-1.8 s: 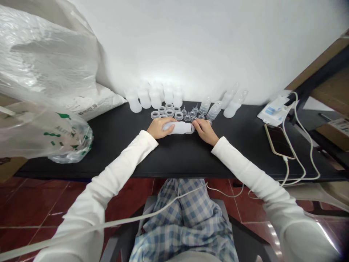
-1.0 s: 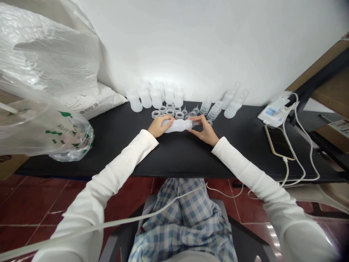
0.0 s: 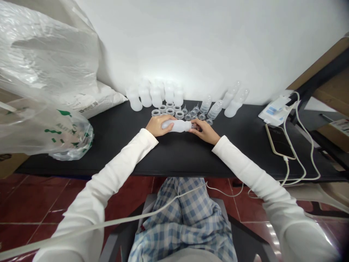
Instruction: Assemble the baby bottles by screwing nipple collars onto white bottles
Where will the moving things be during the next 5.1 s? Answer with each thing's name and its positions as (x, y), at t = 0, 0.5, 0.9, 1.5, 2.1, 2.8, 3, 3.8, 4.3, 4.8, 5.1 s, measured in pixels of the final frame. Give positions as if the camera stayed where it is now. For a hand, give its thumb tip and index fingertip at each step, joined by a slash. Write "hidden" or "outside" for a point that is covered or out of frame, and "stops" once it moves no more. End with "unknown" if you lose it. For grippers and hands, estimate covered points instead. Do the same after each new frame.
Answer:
clear bottle cap: (218, 106) (218, 106) (218, 106) (218, 106) (218, 106) (218, 106) (218, 106) (229, 102) (199, 117) (196, 124) (194, 126)
left hand: (174, 124)/(176, 121) (174, 121)/(176, 117) (178, 125)/(179, 116) (180, 127)/(180, 117) (180, 128)/(181, 119) (180, 128)/(180, 118) (176, 125)/(176, 117) (174, 124)/(174, 118) (173, 123)/(173, 116) (174, 119)/(174, 121) (173, 116)/(173, 121)
right hand: (188, 129)/(188, 126) (188, 131)/(186, 117) (192, 126)/(190, 116) (191, 127)/(190, 119) (189, 132)/(191, 123) (195, 124)/(195, 117) (220, 105)/(221, 95) (223, 105)/(236, 93) (198, 118)/(199, 113) (190, 131)/(194, 122) (190, 133)/(194, 123)

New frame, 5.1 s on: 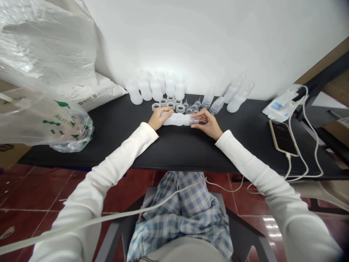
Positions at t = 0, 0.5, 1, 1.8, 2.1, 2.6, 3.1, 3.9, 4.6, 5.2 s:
white baby bottle: (174, 119) (177, 119) (183, 117) (181, 114) (180, 115) (211, 107) (263, 105) (244, 103) stops
collar with clear nipple: (187, 120) (191, 119) (198, 117) (193, 115) (195, 113) (216, 90) (278, 99) (254, 93) stops
clear bottle cap: (195, 120) (198, 119) (204, 117) (201, 116) (202, 113) (217, 80) (289, 94) (260, 87) stops
white collar ring: hidden hidden hidden hidden hidden (164, 112) (164, 112) (164, 111) (174, 117) (178, 116)
clear silicone nipple: (210, 116) (210, 116) (210, 116) (210, 116) (210, 116) (210, 116) (210, 116) (210, 116) (210, 114) (200, 118)
left hand: (173, 110)/(173, 115) (179, 115)/(178, 115) (186, 125)/(185, 112) (180, 121)/(180, 106) (181, 121)/(179, 107) (185, 125)/(191, 107) (148, 101)/(129, 83) (163, 107)/(165, 100) (175, 121)/(179, 117) (181, 119)/(182, 112)
right hand: (190, 127)/(195, 118) (194, 117)/(198, 117) (205, 107)/(200, 113) (195, 124)/(194, 112) (192, 122)/(200, 104) (208, 108)/(216, 98) (264, 97)/(275, 99) (245, 108)/(257, 97) (208, 117)/(204, 109) (197, 122)/(198, 106)

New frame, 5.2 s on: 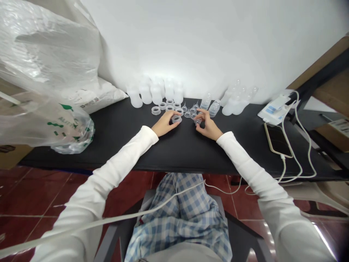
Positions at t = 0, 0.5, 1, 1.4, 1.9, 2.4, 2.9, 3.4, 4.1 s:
white collar ring: (177, 119) (183, 120) (185, 121) (187, 121) (185, 117) (184, 120) stops
clear silicone nipple: (198, 121) (188, 120) (187, 119) (188, 119) (186, 117) (185, 120) stops
left hand: (180, 122)/(181, 115) (186, 116)/(186, 115) (184, 114)/(185, 112) (186, 117)/(188, 116) (184, 115)/(182, 115) (187, 124)/(184, 118) (187, 123)/(184, 118) stops
right hand: (195, 125)/(196, 110) (184, 125)/(184, 121) (183, 118)/(185, 118) (185, 116)/(191, 111) (185, 117)/(185, 113) (184, 119)/(186, 118) (183, 120)/(186, 117) (183, 120)/(184, 119) (183, 120)/(183, 117)

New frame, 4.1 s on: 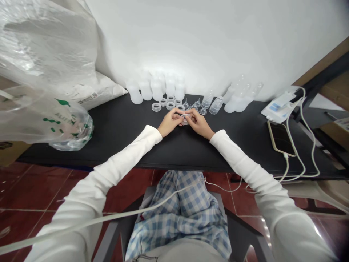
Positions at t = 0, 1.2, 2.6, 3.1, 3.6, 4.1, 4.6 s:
left hand: (188, 118)/(183, 115) (187, 119)/(179, 117) (188, 122)/(180, 118) (189, 122)/(181, 118) (184, 118)/(181, 114) (160, 105)/(155, 92) (147, 101)/(128, 87)
right hand: (184, 117)/(184, 114) (183, 119)/(185, 118) (184, 119)/(185, 119) (184, 120)/(186, 120) (185, 119)/(186, 112) (184, 121)/(192, 116) (185, 118)/(192, 118)

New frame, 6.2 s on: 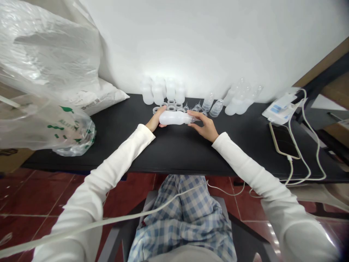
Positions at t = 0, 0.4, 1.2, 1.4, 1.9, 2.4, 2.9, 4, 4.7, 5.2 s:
white collar ring: (188, 118) (194, 118) (194, 115) (195, 114) (192, 118) (190, 119) (189, 120) (194, 120) (197, 122) (195, 123)
clear silicone nipple: (194, 119) (199, 119) (199, 116) (200, 115) (197, 118) (196, 119) (195, 121) (198, 120) hidden hidden
white baby bottle: (172, 118) (179, 119) (178, 114) (179, 116) (177, 118) (176, 119) (174, 119) (179, 119) (184, 120) (182, 123)
left hand: (165, 101)/(170, 117) (178, 123)/(176, 114) (178, 120)/(174, 109) (179, 123)/(179, 112) (176, 115)/(176, 114) (175, 114)/(175, 115) (169, 104)/(173, 116) (177, 124)/(177, 112) (181, 124)/(185, 115) (181, 129)/(183, 115)
right hand: (188, 125)/(187, 114) (196, 116)/(194, 121) (190, 123)/(192, 111) (191, 120)/(192, 108) (191, 122)/(191, 112) (188, 128)/(191, 116) (189, 125)/(188, 118) (189, 126)/(192, 110) (199, 112)/(202, 127) (194, 117)/(194, 123)

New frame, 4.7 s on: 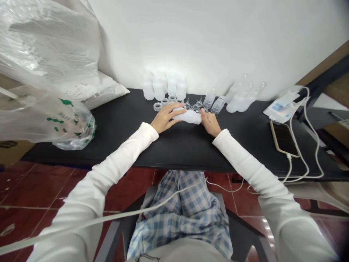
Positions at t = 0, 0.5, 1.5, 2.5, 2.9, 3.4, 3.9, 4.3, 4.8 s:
white collar ring: (198, 119) (196, 119) (191, 116) (187, 109) (188, 114) (186, 116) (196, 117) (199, 118) (192, 116)
clear silicone nipple: hidden hidden (196, 116) (193, 109) (194, 114) (192, 117) (201, 118) (199, 117) (198, 116)
white baby bottle: (185, 116) (183, 119) (177, 116) (174, 112) (174, 114) (173, 114) (181, 117) (186, 117) (178, 116)
clear bottle cap: (219, 103) (219, 103) (219, 103) (201, 109) (198, 115) (193, 117) (202, 118) (204, 118) (199, 116)
left hand: (182, 120)/(186, 111) (182, 125)/(184, 112) (173, 114)/(174, 110) (166, 104)/(170, 107) (169, 103)/(171, 111) (168, 99)/(168, 114) (181, 111)/(178, 111) (184, 123)/(189, 119) (175, 102)/(177, 112)
right hand: (201, 109)/(203, 124) (196, 113)/(195, 120) (216, 101)/(217, 94) (203, 109)/(203, 104) (194, 120)/(196, 111) (189, 124)/(191, 120) (201, 110)/(202, 118) (202, 111)/(205, 120) (194, 116)/(192, 111)

